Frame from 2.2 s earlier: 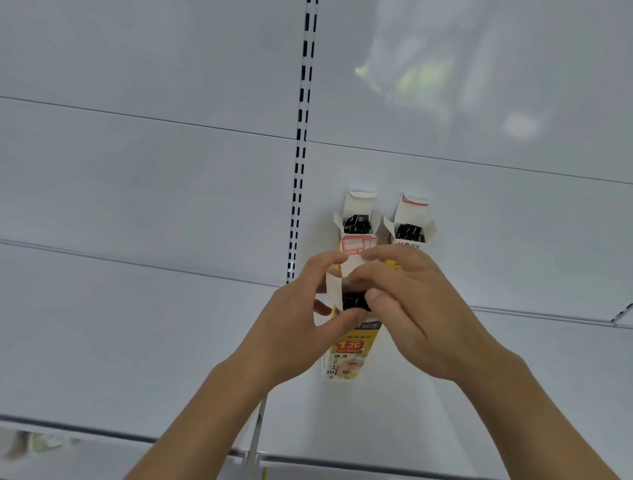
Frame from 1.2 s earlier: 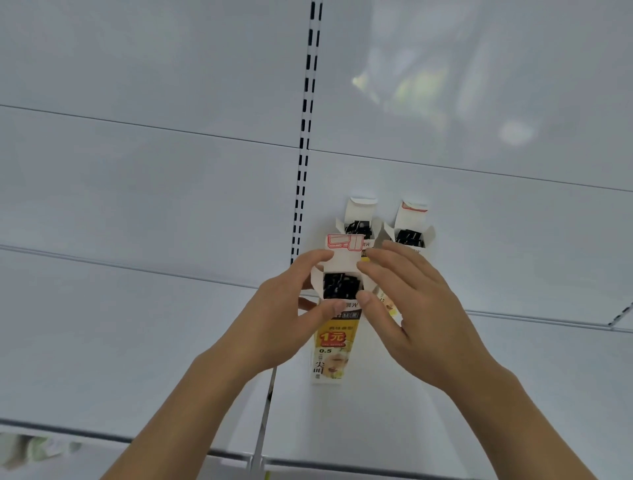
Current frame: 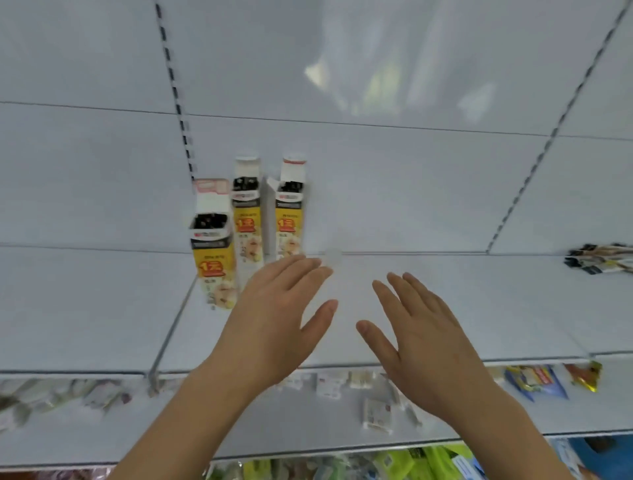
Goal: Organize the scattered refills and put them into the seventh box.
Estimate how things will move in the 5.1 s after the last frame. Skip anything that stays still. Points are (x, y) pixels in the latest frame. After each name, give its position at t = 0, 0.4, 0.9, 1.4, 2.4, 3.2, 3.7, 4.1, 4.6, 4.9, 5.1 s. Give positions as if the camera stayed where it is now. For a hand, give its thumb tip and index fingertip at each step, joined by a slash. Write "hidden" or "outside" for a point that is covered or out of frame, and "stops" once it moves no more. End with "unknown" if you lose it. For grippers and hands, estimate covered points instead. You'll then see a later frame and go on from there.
small bunch of packaged pen refills: hidden hidden hidden hidden (614, 273) outside outside outside outside outside outside
left hand: (332, 302)/(325, 273) (531, 364)/(501, 332) outside outside outside/(615, 285) outside/(626, 246) outside outside outside outside outside
right hand: (365, 322)/(375, 279) (588, 382)/(564, 332) outside outside outside/(631, 281) outside outside outside outside outside outside

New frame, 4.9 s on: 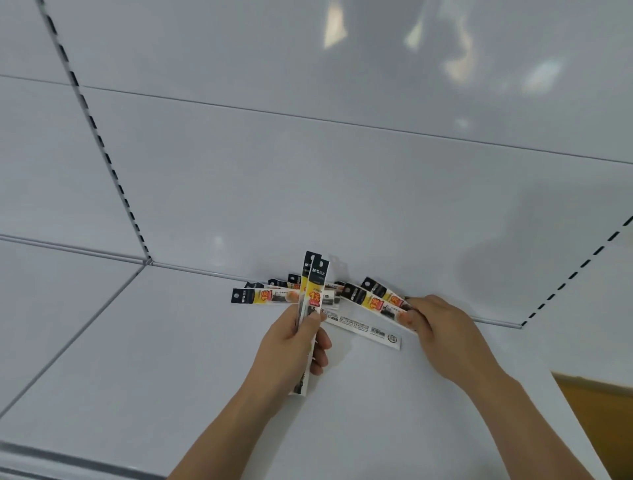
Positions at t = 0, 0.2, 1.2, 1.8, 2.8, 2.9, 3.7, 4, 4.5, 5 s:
small bunch of packaged pen refills: (310, 315) (322, 314) (284, 344) (226, 316) (207, 310) (209, 311) (218, 309) (216, 310) (210, 313) (230, 311)
pair of packaged pen refills: (386, 305) (379, 296) (290, 348) hidden hidden hidden hidden hidden hidden hidden
thick bunch of packaged pen refills: (292, 294) (292, 294) (292, 294) (292, 294) (278, 304) (282, 303) (298, 292) (298, 287) (293, 269) (300, 298)
left hand: (314, 314)/(325, 322) (327, 306)/(338, 320) (271, 320)/(302, 341) (228, 295)/(249, 318) (206, 290)/(230, 312) (208, 289)/(232, 312) (218, 289)/(240, 310) (217, 290)/(237, 311) (210, 294)/(233, 316) (227, 296)/(250, 313)
right hand: (408, 313)/(398, 311) (397, 315)/(386, 308) (296, 346)/(294, 347) (347, 336)/(344, 334) (292, 321)/(292, 308) (299, 316)/(299, 304) (319, 303)/(315, 299) (323, 298)/(321, 298) (320, 280)/(324, 282) (312, 309)/(301, 307)

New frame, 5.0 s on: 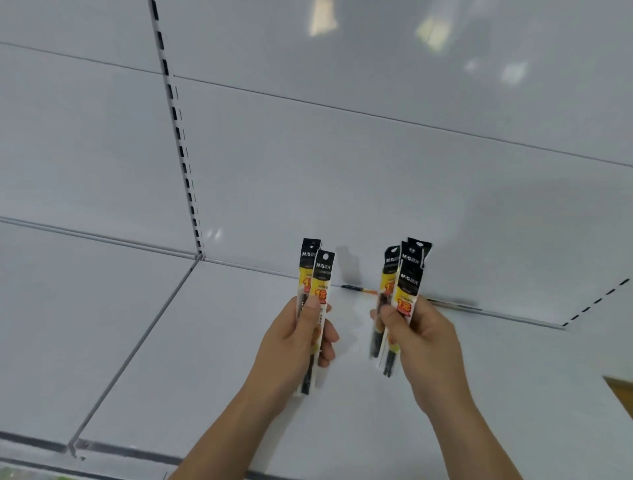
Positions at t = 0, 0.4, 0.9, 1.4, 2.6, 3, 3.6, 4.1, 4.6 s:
small bunch of packaged pen refills: (313, 312) (322, 326) (364, 339) (355, 341) outside outside outside outside outside
thick bunch of packaged pen refills: (400, 302) (419, 318) (452, 336) (447, 349) outside outside outside outside outside
left hand: (314, 297)/(329, 314) (322, 310)/(339, 329) (369, 337)/(372, 352) (378, 364)/(368, 376) outside outside outside outside outside
right hand: (389, 310)/(381, 309) (395, 319)/(393, 308) (427, 333)/(425, 336) (426, 354)/(418, 370) outside outside outside outside outside

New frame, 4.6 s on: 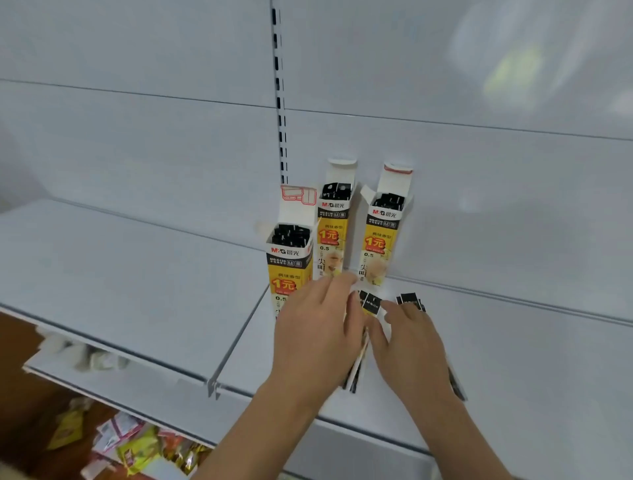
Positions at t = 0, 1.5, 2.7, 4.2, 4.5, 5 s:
yellow refill box with red-stamped flap: (290, 257) (295, 272) (295, 282) (297, 270) stops
pair of packaged pen refills: hidden (366, 311) (295, 204) (294, 231) hidden hidden
left hand: (353, 297)/(354, 282) (289, 252)/(281, 238) (291, 255)/(293, 252) (295, 242)/(298, 224) (293, 239)/(306, 239) (297, 241)/(305, 235)
right hand: (372, 321)/(383, 310) (361, 307)/(365, 314) (292, 199)/(284, 192) (307, 230)/(304, 227) (298, 239)/(297, 235) (352, 227)/(340, 213)

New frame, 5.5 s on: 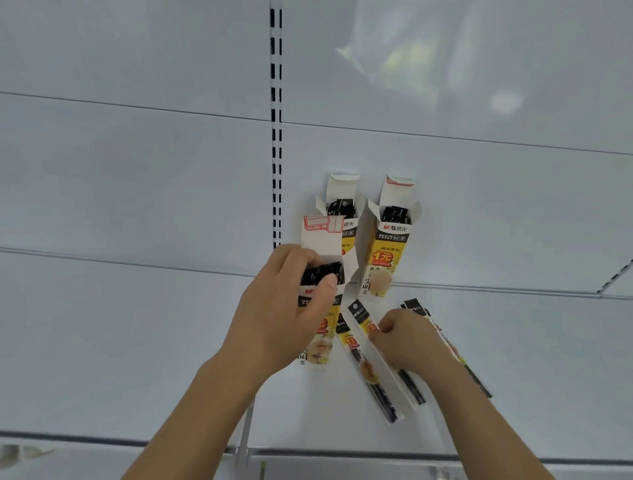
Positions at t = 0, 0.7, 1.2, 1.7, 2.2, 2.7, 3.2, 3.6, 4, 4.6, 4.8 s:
yellow refill box with red-stamped flap: (321, 297) (324, 302) (325, 311) (327, 309) (323, 305) (322, 297) stops
small bunch of packaged pen refills: (378, 361) (373, 313) (373, 199) (343, 237) (332, 240) (330, 250) (325, 263) hidden hidden hidden hidden
left hand: (328, 278)/(325, 269) (337, 287)/(331, 282) (340, 290)/(336, 288) (343, 292)/(312, 256) (340, 280)/(325, 224) (337, 271)/(322, 260) (337, 273)/(320, 271) (338, 285)/(334, 260) (334, 291)/(333, 258) (332, 296)/(326, 272) (328, 298)/(324, 261)
right hand: (379, 338)/(388, 347) (363, 292)/(366, 308) (371, 197)/(364, 206) (338, 247)/(332, 232) (338, 244)/(326, 241) (341, 253)/(329, 248) (346, 261)/(333, 274) (338, 271)/(314, 264) (331, 280)/(312, 256) (324, 278)/(300, 258) (319, 287)/(308, 256)

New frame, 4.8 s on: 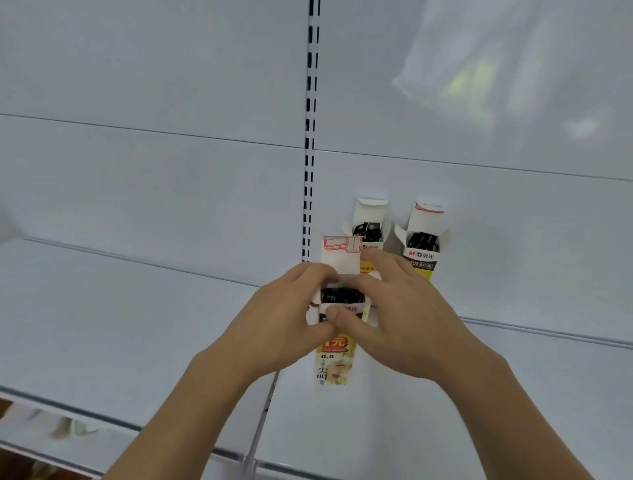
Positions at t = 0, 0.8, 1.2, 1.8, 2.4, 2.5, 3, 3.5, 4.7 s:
yellow refill box with red-stamped flap: (339, 319) (258, 261) (260, 256) (255, 253) stops
yellow refill box with plain white flap: (369, 236) (369, 236) (369, 236) (369, 236) (372, 266) (375, 267) (377, 307) (371, 313) (361, 329)
thick bunch of packaged pen refills: (410, 366) (410, 366) (410, 366) (410, 366) (410, 366) (410, 366) (485, 390) (465, 377) (405, 400)
left hand: (343, 319)/(343, 282) (262, 251)/(267, 218) (261, 250)/(268, 214) (328, 286)/(331, 254) (368, 262)/(358, 238) (378, 266)/(363, 248) (387, 307)/(371, 262) (387, 303)/(376, 260) (382, 323)/(376, 291)
right hand: (333, 307)/(328, 276) (267, 322)/(306, 275) (268, 319)/(306, 279) (314, 336)/(346, 295) (414, 362)/(426, 322) (417, 361)/(429, 324) (449, 380)/(463, 377) (452, 359)/(467, 386) (399, 392)/(413, 387)

